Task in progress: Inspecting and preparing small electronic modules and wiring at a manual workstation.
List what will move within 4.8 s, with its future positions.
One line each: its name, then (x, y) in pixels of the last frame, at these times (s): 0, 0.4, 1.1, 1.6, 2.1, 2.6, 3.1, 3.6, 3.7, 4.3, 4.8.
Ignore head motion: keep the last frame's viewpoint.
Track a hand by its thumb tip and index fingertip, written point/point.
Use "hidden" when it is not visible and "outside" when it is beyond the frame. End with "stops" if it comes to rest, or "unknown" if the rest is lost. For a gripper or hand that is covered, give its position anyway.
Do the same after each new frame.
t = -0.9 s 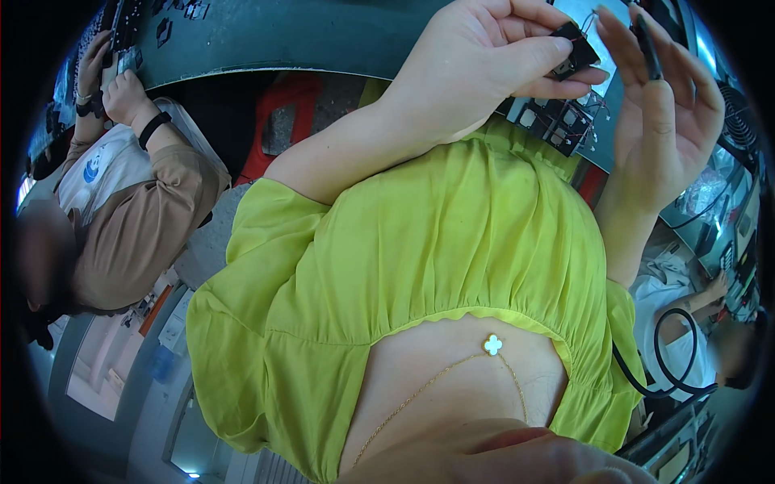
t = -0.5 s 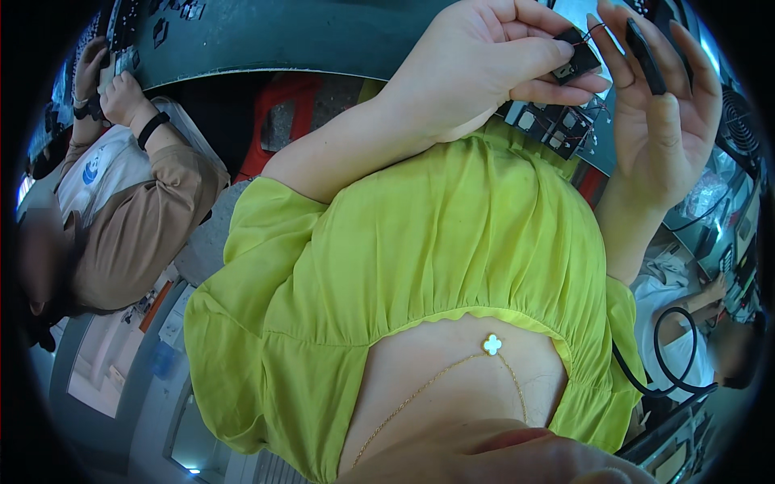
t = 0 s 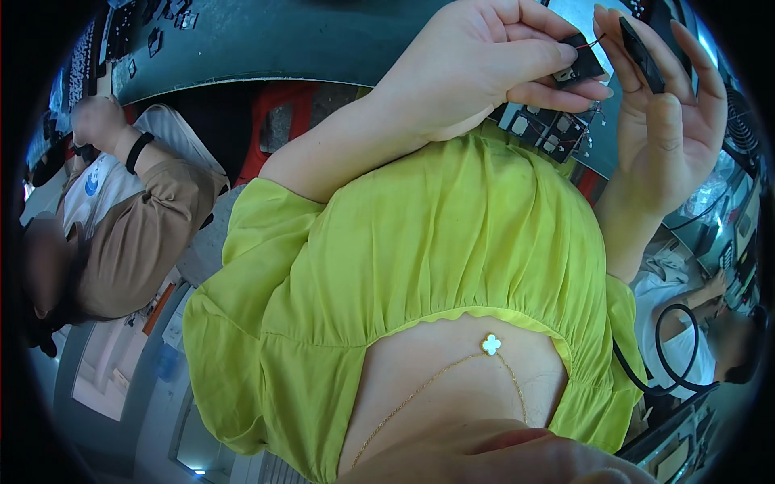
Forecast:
small black module with wires: (576, 62) (575, 62) (575, 64) (577, 68) (575, 66) (574, 64) (576, 70) (571, 95) (576, 95) (570, 88) (557, 52)
flat black plastic cover: (642, 54) (631, 51) (629, 47) (615, 34) (618, 37) (641, 48) (637, 83) stops
right hand: (665, 97)/(676, 22) (653, 92)/(671, 18) (653, 81)/(669, 17) (658, 73)/(670, 21) (667, 73)/(674, 29) (671, 68)/(667, 29) (646, 94)/(647, 73) (596, 83)/(598, 60) (600, 77)/(602, 60) (635, 72)/(634, 64) (625, 79)/(644, 72)

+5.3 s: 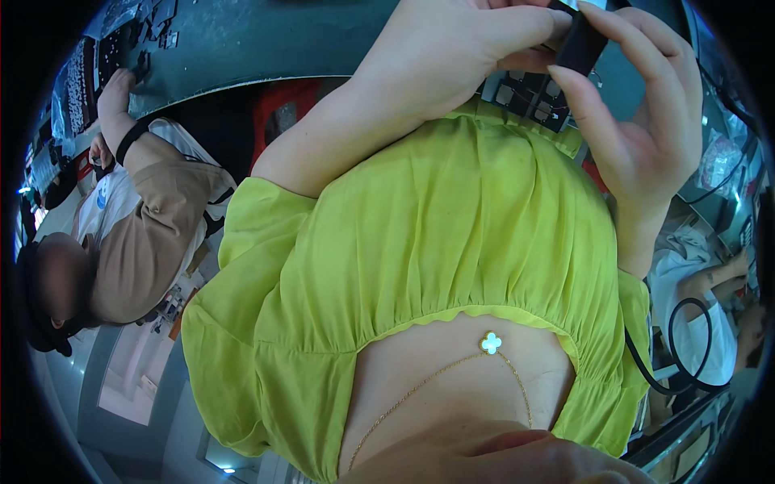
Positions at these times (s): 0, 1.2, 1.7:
small black module with wires: (558, 27) (593, 57) hidden
flat black plastic cover: (582, 45) (614, 57) (605, 41)
left hand: (564, 16)/(559, 6) (592, 38)/(597, 29) (587, 53)/(589, 37)
right hand: (600, 54)/(617, 33) (592, 74)/(622, 33) (589, 63)/(608, 31)

